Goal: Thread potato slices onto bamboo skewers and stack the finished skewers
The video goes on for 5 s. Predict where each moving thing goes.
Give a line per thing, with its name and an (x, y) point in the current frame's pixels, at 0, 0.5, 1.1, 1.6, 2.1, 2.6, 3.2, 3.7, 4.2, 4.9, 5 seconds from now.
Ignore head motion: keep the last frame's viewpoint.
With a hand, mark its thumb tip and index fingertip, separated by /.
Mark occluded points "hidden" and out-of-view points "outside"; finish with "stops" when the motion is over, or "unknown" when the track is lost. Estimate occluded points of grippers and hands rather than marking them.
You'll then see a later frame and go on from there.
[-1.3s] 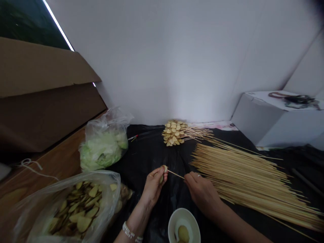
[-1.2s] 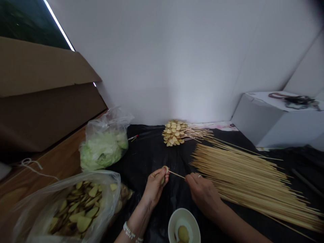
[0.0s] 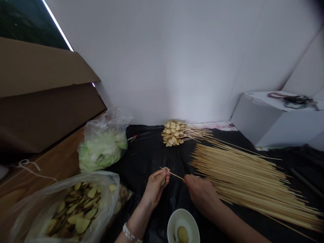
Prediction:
left hand: (168, 170)/(169, 170) (170, 172)/(170, 172) (170, 172)/(171, 172) (169, 171)/(171, 172) (169, 171)/(171, 171) (169, 171)/(171, 171) (171, 172)/(173, 173) stops

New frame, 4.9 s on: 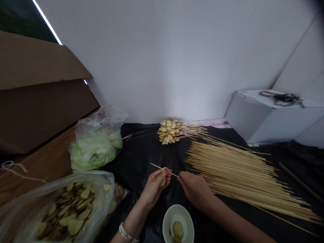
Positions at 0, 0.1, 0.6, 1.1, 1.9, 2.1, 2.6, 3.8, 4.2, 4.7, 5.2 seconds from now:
larger round potato slice: hidden hidden hidden hidden hidden hidden hidden hidden hidden (163, 172) (158, 167)
oval potato slice: (163, 182) (163, 182) (164, 185) (164, 184) (164, 184) (164, 184) (164, 184) (165, 185) (160, 181) (159, 180) (156, 180)
left hand: (167, 170)/(171, 171) (168, 170)/(171, 171) (169, 172)/(173, 173) (169, 172)/(173, 173) (169, 172)/(173, 173) (169, 172)/(173, 173) (170, 172)/(173, 173) (171, 173)/(173, 174) (164, 170)/(166, 166) (163, 175)/(165, 162) (159, 166)/(160, 162)

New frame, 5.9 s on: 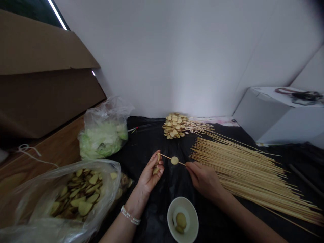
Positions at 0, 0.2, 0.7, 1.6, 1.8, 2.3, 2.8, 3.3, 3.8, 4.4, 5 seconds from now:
left hand: (158, 157)/(158, 151) (156, 156)/(157, 150) (154, 155)/(154, 150) (155, 156)/(154, 153) (154, 156)/(155, 153) (157, 157)/(156, 153) (157, 158)/(158, 155) (159, 159)/(160, 157) (160, 159)/(161, 158) (160, 159)/(162, 158) (159, 159)/(158, 156)

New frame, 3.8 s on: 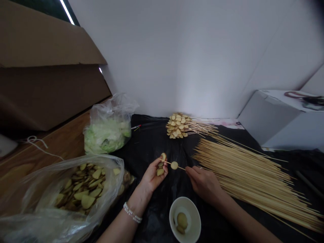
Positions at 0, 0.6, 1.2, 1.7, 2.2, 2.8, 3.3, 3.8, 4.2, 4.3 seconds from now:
bamboo skewer: (182, 168) (182, 168) (184, 164) (186, 163) (186, 164) (186, 164) (185, 165) stops
small round potato slice: (174, 165) (175, 166) (177, 162) (179, 160) (179, 160) (179, 160) (178, 162) stops
larger round potato slice: (164, 157) (164, 157) (162, 155) (158, 153) stops
oval potato slice: (160, 172) (160, 173) (160, 170) (156, 168) (156, 168) (155, 168) (155, 167) hidden hidden hidden
left hand: (162, 158)/(164, 157) (162, 158)/(164, 157) (161, 157)/(160, 155) (157, 155)/(157, 152) (157, 154)/(158, 151) (158, 154)/(159, 148) (159, 154)/(158, 151) (160, 154)/(156, 154) stops
right hand: (190, 174)/(186, 173) (190, 173)/(186, 172) (192, 170)/(188, 169) (193, 169)/(190, 167) (193, 169)/(189, 167) (194, 169)/(190, 166) (195, 171)/(189, 167) (195, 172)/(193, 176) stops

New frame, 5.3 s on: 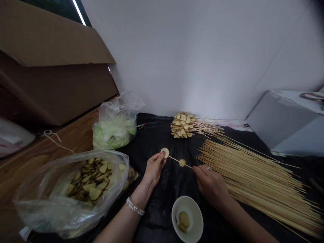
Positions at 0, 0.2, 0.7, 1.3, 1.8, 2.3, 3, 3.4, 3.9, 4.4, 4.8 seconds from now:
larger round potato slice: (165, 153) (165, 153) (166, 154) (168, 155) (169, 155) (169, 156) (174, 158) (173, 158) (178, 155) stops
left hand: (166, 153)/(165, 153) (167, 153)/(166, 154) (168, 154)/(168, 155) (170, 155)/(170, 157) (170, 156)/(171, 158) (171, 156)/(172, 159) (175, 159)/(175, 161) (175, 159)/(176, 162) (168, 159)/(173, 152) (170, 159)/(170, 151) (169, 156)/(170, 152)
right hand: (198, 172)/(194, 175) (197, 174)/(194, 178) (196, 173)/(194, 178) (195, 173)/(193, 180) (194, 172)/(193, 179) (193, 172)/(192, 179) (190, 171)/(190, 178) (191, 171)/(190, 178) (195, 168)/(193, 174) stops

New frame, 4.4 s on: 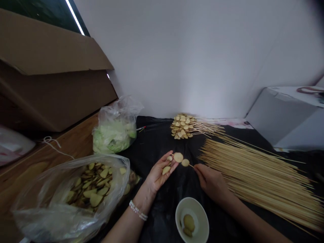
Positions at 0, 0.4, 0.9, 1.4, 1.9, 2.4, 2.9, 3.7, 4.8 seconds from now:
left hand: (171, 161)/(171, 152) (171, 158)/(171, 154) (165, 156)/(166, 152) stops
right hand: (196, 170)/(194, 174) (196, 171)/(192, 172) (197, 171)/(191, 169) (197, 171)/(191, 168) (198, 172)/(191, 167) (198, 172)/(192, 167) (198, 172)/(192, 167) (198, 172)/(192, 168) (196, 172)/(192, 171)

